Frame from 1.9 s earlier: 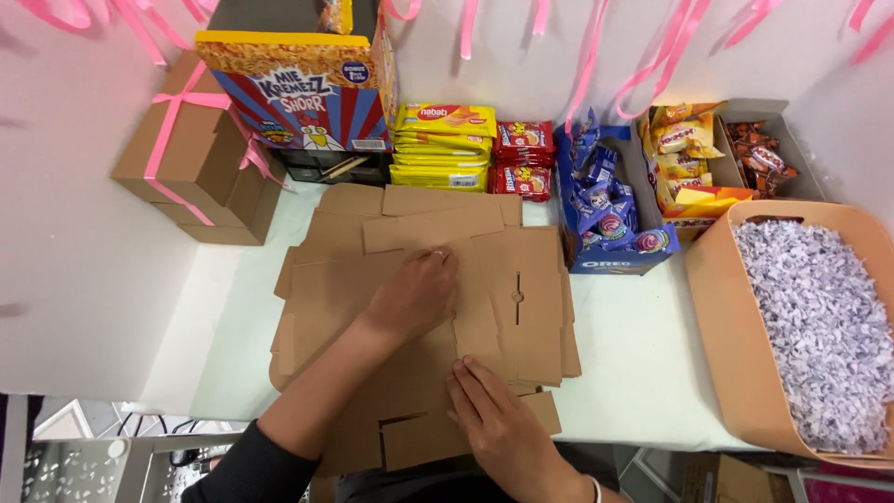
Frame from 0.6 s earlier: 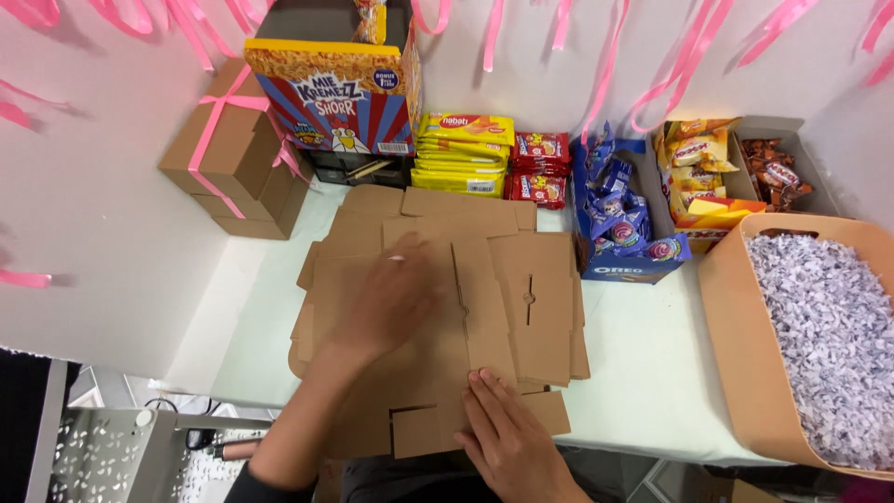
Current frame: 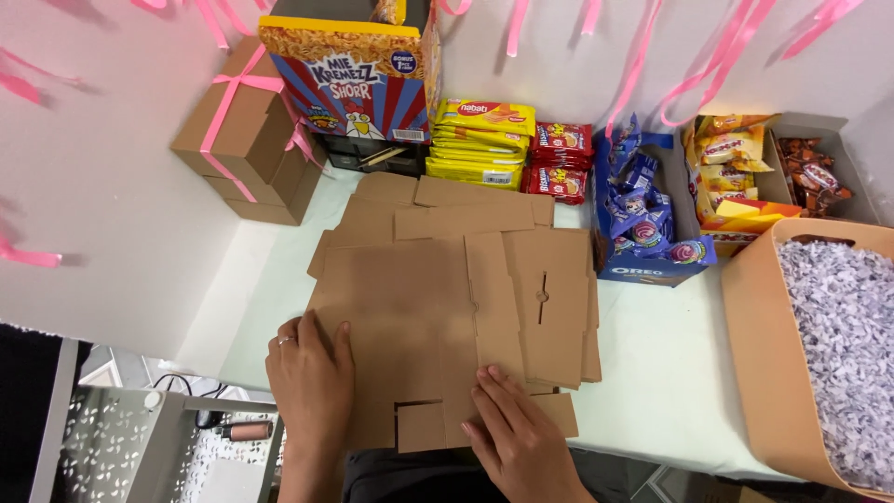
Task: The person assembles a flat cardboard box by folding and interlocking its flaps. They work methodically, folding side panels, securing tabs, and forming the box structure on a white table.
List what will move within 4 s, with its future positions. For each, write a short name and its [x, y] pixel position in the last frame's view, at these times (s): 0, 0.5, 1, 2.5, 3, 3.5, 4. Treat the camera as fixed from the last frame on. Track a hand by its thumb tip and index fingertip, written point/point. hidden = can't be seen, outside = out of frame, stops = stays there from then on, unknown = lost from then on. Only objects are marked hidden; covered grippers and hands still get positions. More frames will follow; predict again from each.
brown cardboard folding box: [419, 335] [426, 331] [426, 336] [459, 316] [459, 310] [451, 314] [472, 311]
left hand: [343, 328]/[312, 314] [347, 326]/[338, 307] [348, 329]/[340, 306] [474, 200]/[477, 163] [437, 329]/[413, 279] [395, 333]/[351, 300] [393, 320]/[370, 285]
right hand: [466, 421]/[474, 390] [466, 420]/[474, 391] [474, 343]/[509, 288] unknown

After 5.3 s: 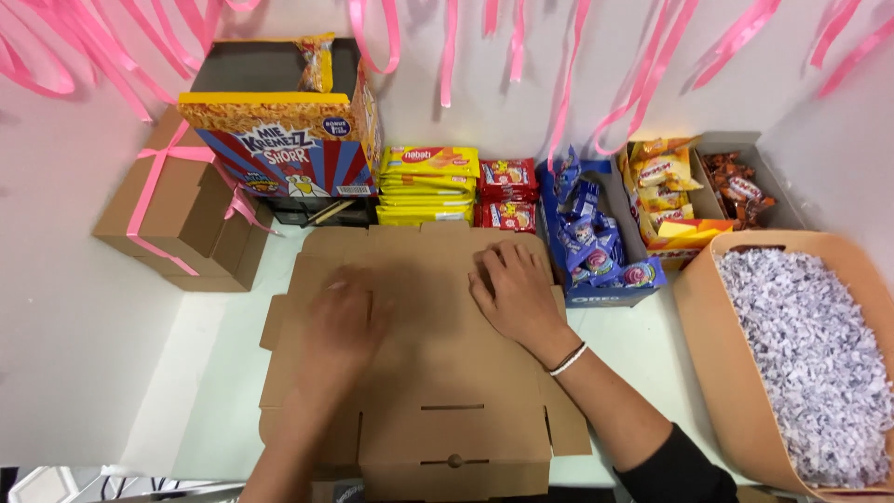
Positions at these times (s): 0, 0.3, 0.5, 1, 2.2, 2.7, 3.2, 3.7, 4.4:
left hand: [388, 297]/[371, 289] [354, 365]/[332, 347] [343, 360]/[329, 341] [379, 316]/[378, 285] [316, 413]/[335, 383] [325, 410]/[335, 373] [377, 399]/[349, 341] [378, 403]/[358, 347] [393, 411]/[358, 345]
right hand: [473, 276]/[479, 264] [471, 280]/[477, 270] [437, 315]/[444, 294] [440, 298]/[439, 279] [446, 295]/[444, 281] [423, 441]/[420, 313] [481, 383]/[467, 316] [574, 417]/[551, 403] [565, 387]/[563, 394]

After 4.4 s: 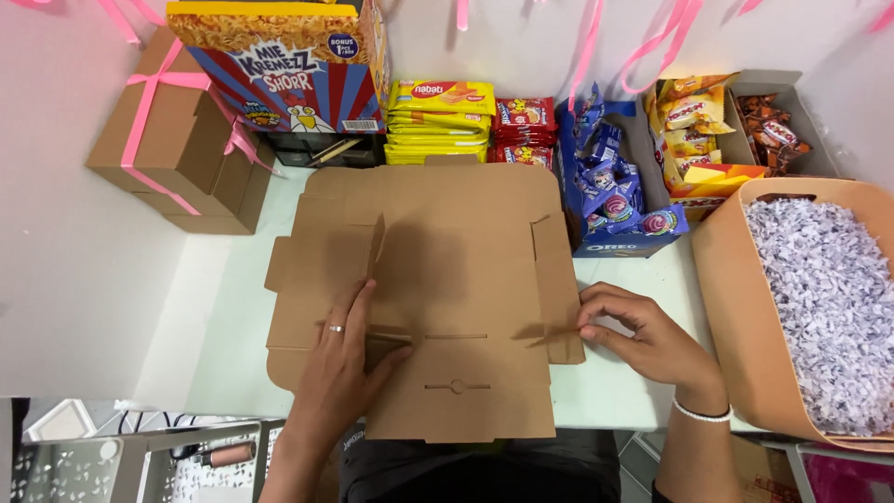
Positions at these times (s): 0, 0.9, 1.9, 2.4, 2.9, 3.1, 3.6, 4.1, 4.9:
brown cardboard folding box: [457, 298] [457, 296] [457, 294] [453, 273] [458, 264] [461, 276] [464, 298] [501, 293] [506, 308]
left hand: [406, 350]/[370, 283] [387, 345]/[381, 339] [349, 413]/[383, 330] [384, 317]/[362, 336] [377, 315]/[356, 268] [384, 337]/[362, 291] [371, 346]/[346, 298] [436, 361]/[399, 323] [470, 362]/[413, 328]
right hand: [582, 328]/[578, 335] [544, 329]/[540, 324] [560, 324]/[537, 328] [555, 331]/[546, 315] [549, 325]/[543, 295] [573, 320]/[571, 282] [576, 309]/[571, 304] [515, 324]/[538, 280] [534, 332]/[542, 323]

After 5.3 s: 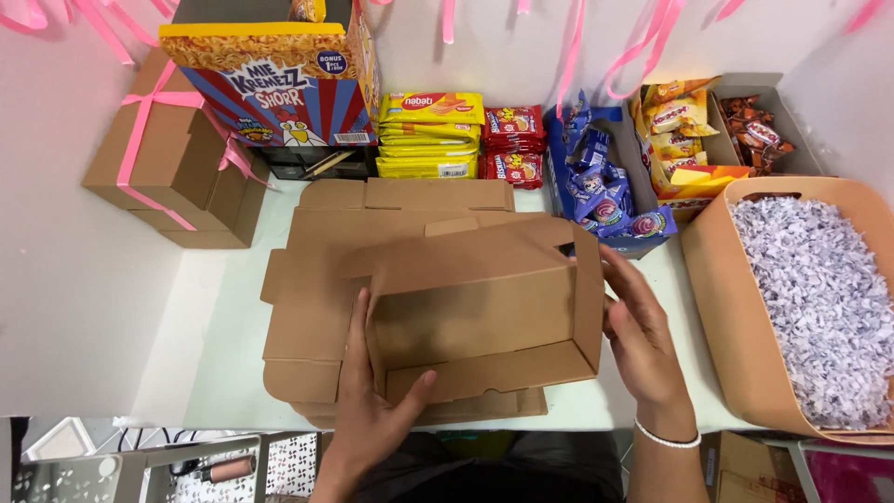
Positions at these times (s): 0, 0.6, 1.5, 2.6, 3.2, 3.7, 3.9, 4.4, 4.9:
brown cardboard folding box: [478, 319] [460, 312] [476, 334] [497, 351] [496, 328] [612, 306] [621, 283] [622, 268] [632, 268]
stack of flat cardboard blanks: [405, 298] [405, 298] [405, 298] [370, 297] stops
left hand: [427, 370]/[360, 296] [368, 312]/[346, 287] [350, 306]/[333, 264] [380, 311]/[366, 266] [399, 319]/[375, 281] [529, 291]/[514, 256] [556, 265]/[534, 238] [565, 262]/[529, 238] [556, 245]/[541, 193]
right hand: [614, 306]/[596, 251] [543, 304]/[543, 278] [575, 298]/[567, 270] [581, 295]/[586, 251] [580, 341]/[610, 264] [683, 305]/[715, 257] [701, 287]/[720, 246] [690, 256]/[701, 221] [630, 295]/[649, 272]

